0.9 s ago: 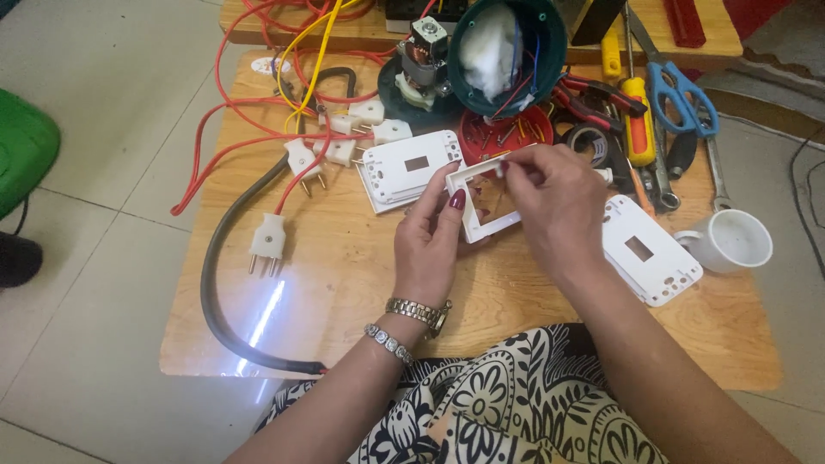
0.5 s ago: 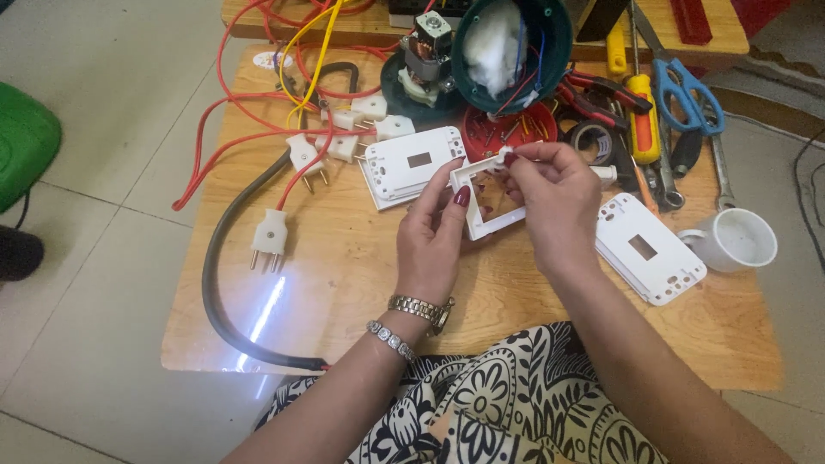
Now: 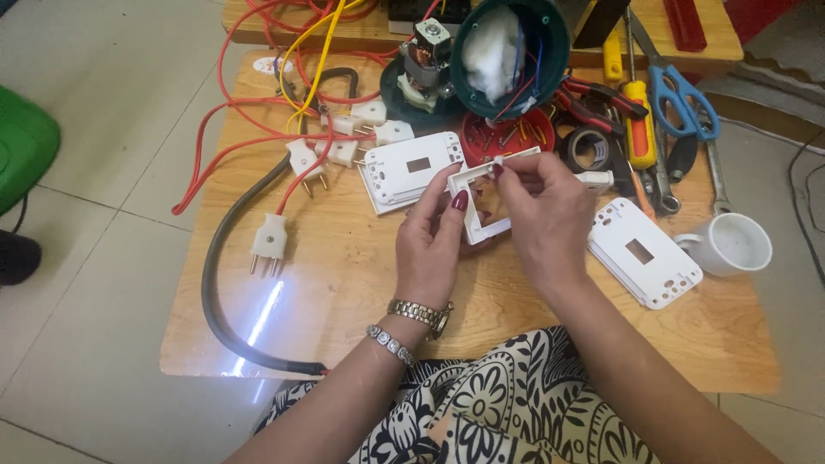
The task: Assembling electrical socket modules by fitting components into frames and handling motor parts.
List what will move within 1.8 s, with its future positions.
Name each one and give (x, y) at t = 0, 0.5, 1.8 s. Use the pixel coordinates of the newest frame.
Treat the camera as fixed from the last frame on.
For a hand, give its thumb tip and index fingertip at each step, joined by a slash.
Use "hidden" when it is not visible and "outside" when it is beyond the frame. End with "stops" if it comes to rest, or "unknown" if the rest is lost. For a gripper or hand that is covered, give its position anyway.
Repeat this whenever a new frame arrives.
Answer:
right hand: (503, 174)/(502, 165) (489, 175)/(486, 171) (498, 178)/(497, 172)

